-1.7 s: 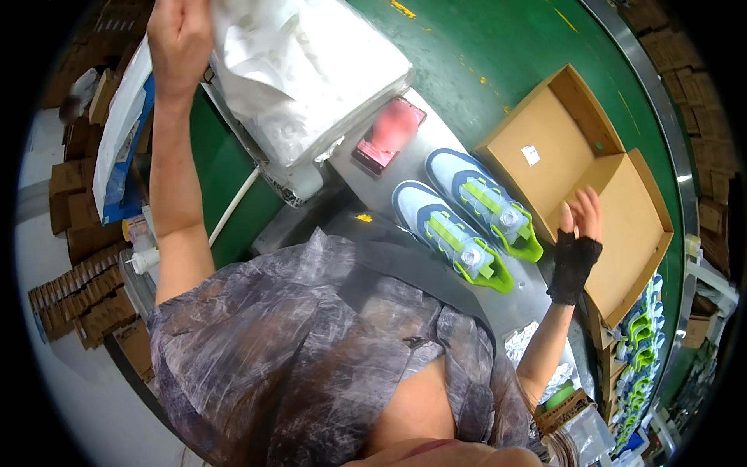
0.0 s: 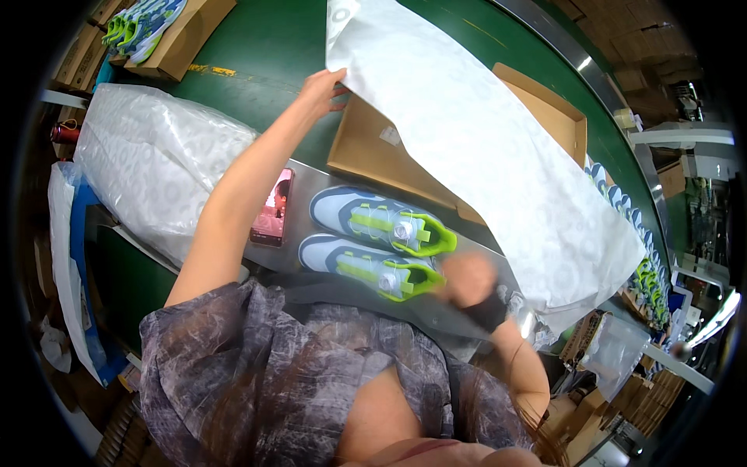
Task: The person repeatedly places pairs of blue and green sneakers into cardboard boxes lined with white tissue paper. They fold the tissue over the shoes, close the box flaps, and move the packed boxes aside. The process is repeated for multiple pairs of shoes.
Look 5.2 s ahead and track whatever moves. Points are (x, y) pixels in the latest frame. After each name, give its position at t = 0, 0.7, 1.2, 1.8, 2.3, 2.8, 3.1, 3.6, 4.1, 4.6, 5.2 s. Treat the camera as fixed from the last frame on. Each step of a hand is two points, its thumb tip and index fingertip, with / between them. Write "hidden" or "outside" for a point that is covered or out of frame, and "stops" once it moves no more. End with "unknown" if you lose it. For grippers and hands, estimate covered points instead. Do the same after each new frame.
cardboard shoe box: (449, 163) (449, 163) (449, 163) (449, 163) (440, 119) (398, 92) (403, 101) (383, 104) (98, 234) (100, 277) (100, 277)
white tissue paper sheet: (490, 152) (478, 147) (462, 118) (468, 119) (468, 119) hidden hidden hidden hidden hidden hidden
blue and green sneaker: (371, 266) (422, 112) (375, 161) hidden hidden hidden hidden hidden hidden hidden hidden
blue and green sneaker: (383, 222) (383, 222) (383, 222) (386, 212) (399, 86) hidden hidden hidden hidden hidden hidden
cardboard shoe box: hidden hidden (530, 177) (530, 177) (530, 177) (530, 177) (530, 177) (530, 177) (530, 177) (530, 177) (521, 159)
blue and green sneaker: hidden hidden (577, 204) (577, 204) (577, 204) (577, 204) (577, 204) (577, 204) (555, 174) (386, 255) (374, 269)
blue and green sneaker: hidden hidden (598, 207) (598, 207) (598, 207) (598, 207) (598, 207) (598, 207) (584, 181) (414, 221) (390, 231)
left hand: (346, 72)/(347, 73) (344, 127)/(343, 120) (399, 122)/(405, 95) (366, 240)/(378, 196) (397, 71)/(392, 89) (323, 72)/(333, 82) (344, 100)/(344, 105) (288, 92)/(310, 96) (104, 312)/(109, 278) (351, 226)/(335, 195) (455, 234)/(457, 194)
right hand: (446, 279)/(448, 266) (431, 124)/(434, 125) (470, 191)/(489, 175) (443, 230)/(438, 222) (458, 207)/(451, 202) (438, 192)/(437, 152) (429, 196)/(420, 164) (488, 182)/(501, 148) (554, 208)/(575, 195) (434, 297)/(442, 280) (507, 221)/(541, 202)

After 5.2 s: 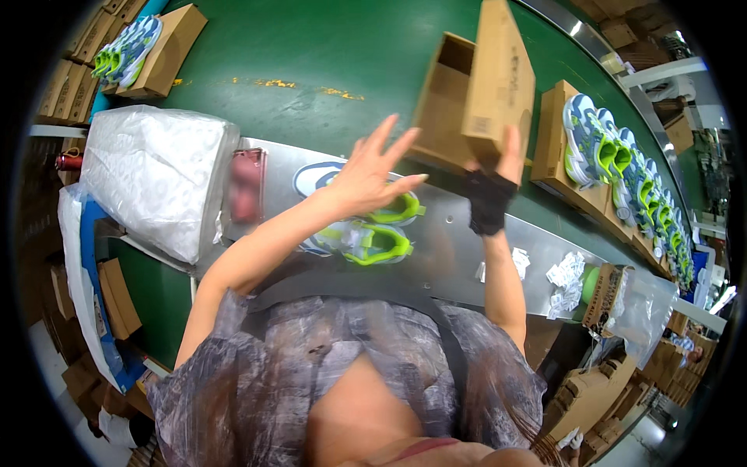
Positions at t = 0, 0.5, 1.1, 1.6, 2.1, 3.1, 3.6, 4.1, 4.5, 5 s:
cardboard shoe box: (479, 93) (408, 102) (385, 66) stops
blue and green sneaker: (356, 242) (356, 242) (356, 242) (356, 242) (356, 242) (356, 242) (340, 239) (366, 104) (336, 130) hidden
small white desiccant packet: hidden hidden (508, 215) (317, 130) hidden hidden hidden hidden hidden hidden
white tissue paper sheet: hidden hidden (163, 181) (135, 183) (260, 81) (382, 82) (428, 89) (432, 75) (369, 69) (364, 70)
left hand: (414, 177)/(410, 137) (356, 151)/(347, 139) (177, 177)/(172, 179) (87, 189)/(91, 187) outside (269, 86)/(265, 92) (293, 99)/(297, 98) (244, 73)/(246, 77) (311, 13)/(338, 25) (361, 131)/(344, 124)
right hand: (479, 162)/(509, 132) (490, 242)/(503, 238) (519, 217)/(522, 216) (397, 87)/(383, 94) (361, 74)/(387, 46) (547, 154)/(566, 133) (375, 268)/(375, 261) (398, 103)/(398, 108) (342, 108)/(356, 104) (478, 124)/(482, 122)

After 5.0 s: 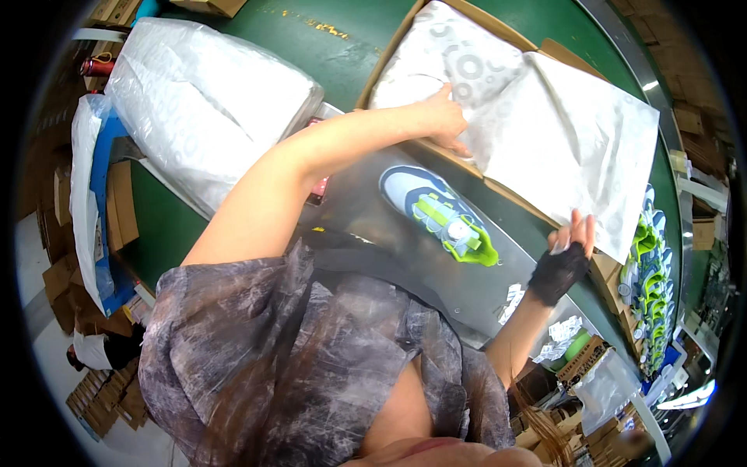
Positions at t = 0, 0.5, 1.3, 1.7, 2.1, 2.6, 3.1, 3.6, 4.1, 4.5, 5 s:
cardboard shoe box: (502, 123) (502, 123) (498, 77) (480, 86) (493, 89) (304, 85) (162, 275) (135, 277) stops
blue and green sneaker: (439, 215) (461, 197) hidden hidden hidden hidden hidden hidden hidden hidden hidden
cardboard shoe box: (607, 278) (607, 278) (607, 278) (607, 278) (607, 278) (607, 278) (607, 278) (607, 278) (593, 189) (578, 178) (549, 132)
blue and green sneaker: hidden hidden (620, 202) (620, 202) (620, 202) (612, 203) (611, 189) (430, 244) (422, 263) stops
blue and green sneaker: hidden hidden (640, 222) (640, 222) (640, 222) (640, 219) (639, 199) (474, 205) (441, 214) stops
left hand: (466, 151)/(448, 132) (425, 224)/(448, 181) (401, 34)/(409, 41) (417, 75)/(412, 80) (429, 26)/(452, 54) (156, 101)/(189, 73) (146, 261)/(167, 250) (478, 209)/(479, 168) (494, 228)/(482, 192) (525, 243)/(545, 199) (534, 214)/(552, 207)
right hand: (584, 227)/(583, 218) (513, 250)/(501, 229) (503, 185)/(525, 150) (486, 192)/(481, 154) (569, 164)/(595, 109) (605, 227)/(634, 222) (610, 214)/(622, 209) (465, 286)/(474, 276) (567, 215)/(592, 197) (537, 243)/(587, 240) (537, 210)/(546, 206)

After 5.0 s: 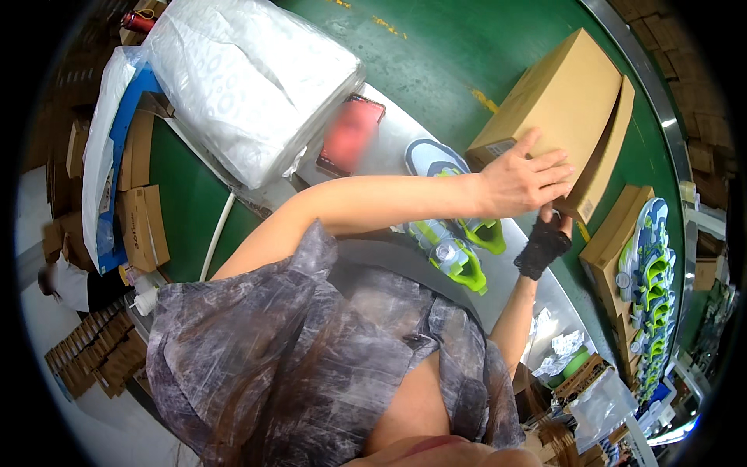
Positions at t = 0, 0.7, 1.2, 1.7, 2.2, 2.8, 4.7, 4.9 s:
small white desiccant packet: hidden (580, 206) (515, 109) (515, 109) hidden hidden hidden hidden
cardboard shoe box: (560, 123) (528, 83) stops
white tissue paper sheet: hidden hidden (248, 99) (337, 79) (543, 124) (545, 120) (549, 97) (536, 93)
left hand: (547, 192)/(564, 186) (397, 109)/(402, 93) (258, 95)/(253, 96) outside (511, 142)/(533, 120) (397, 25)/(376, 25) (468, 132)/(479, 101) (418, 116)/(408, 105)
right hand: (549, 199)/(557, 197) (562, 187)/(595, 171) (474, 153)/(474, 136) (433, 176)/(479, 87) (664, 287)/(672, 308) (618, 248)/(635, 235) (521, 261)/(523, 256) (518, 239)/(511, 234)

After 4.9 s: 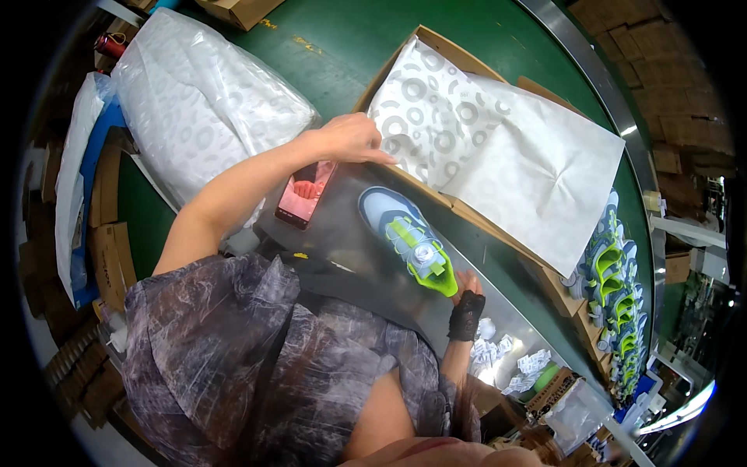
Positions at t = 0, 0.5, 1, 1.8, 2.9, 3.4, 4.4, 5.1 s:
cardboard shoe box: (473, 152) (473, 152) (473, 152) (496, 146) (350, 213) (138, 264) (115, 219) hidden
blue and green sneaker: (409, 241) (411, 242) (440, 197) hidden hidden hidden hidden hidden
blue and green sneaker: hidden (584, 240) (584, 240) (584, 240) (584, 240) (584, 240) (584, 240) (512, 242)
blue and green sneaker: hidden (601, 267) (601, 267) (601, 267) (601, 267) (601, 267) (601, 267) (564, 245)
small white desiccant packet: hidden hidden hidden hidden hidden hidden (413, 282) (406, 211)
left hand: (374, 165)/(365, 152) (443, 128)/(450, 88) (403, 217)/(420, 175) (411, 97)/(417, 107) (274, 184)/(311, 172) (151, 224)/(175, 208) (430, 271)/(428, 283) (409, 220)/(417, 213)
right hand: (474, 275)/(468, 269) (460, 279)/(455, 271) (440, 246)/(450, 229) (475, 242)/(494, 208) (488, 279)/(515, 268) (456, 313)/(466, 306) (450, 289)/(459, 277) (511, 304)/(531, 298)

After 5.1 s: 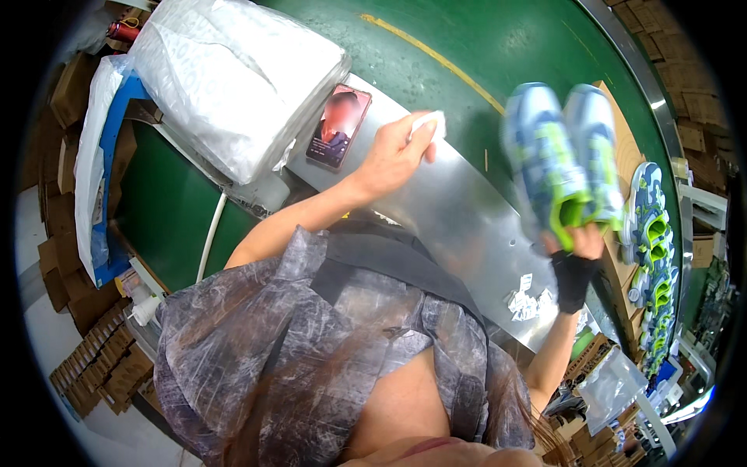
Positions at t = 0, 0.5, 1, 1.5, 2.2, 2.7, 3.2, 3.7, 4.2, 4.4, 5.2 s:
cardboard shoe box: (619, 152) (590, 152) (560, 106) (510, 90) stops
blue and green sneaker: (543, 163) (427, 219) (427, 219) (427, 219) (427, 219) (427, 219) (427, 219) (427, 219) (422, 197) (440, 147) hidden
blue and green sneaker: (595, 158) (445, 169) (445, 169) (445, 169) (475, 206) stops
small white desiccant packet: (430, 124) (466, 126) (504, 98) (453, 88) (453, 88) (453, 88) hidden hidden hidden hidden hidden
white tissue paper sheet: hidden hidden hidden hidden (254, 86) (272, 32) (482, 63) (513, 106) (540, 104) (540, 87) (531, 74)
left hand: (433, 131)/(441, 129) (469, 128)/(460, 132) (504, 106)/(495, 94) (500, 145)/(510, 153) (260, 99)/(251, 90) outside (512, 66)/(524, 31) (398, 26)/(382, 32) (412, 15)/(405, 12) outside (471, 87)/(474, 76)
right hand: (549, 236)/(569, 228) (543, 187)/(562, 159) (612, 212)/(628, 205) (482, 183)/(491, 156) (488, 190)/(496, 185) (495, 151)/(507, 118) (647, 142)/(641, 142) (630, 267)/(623, 264) (444, 258)/(448, 243) (477, 212)/(487, 184) (581, 142)/(589, 155)

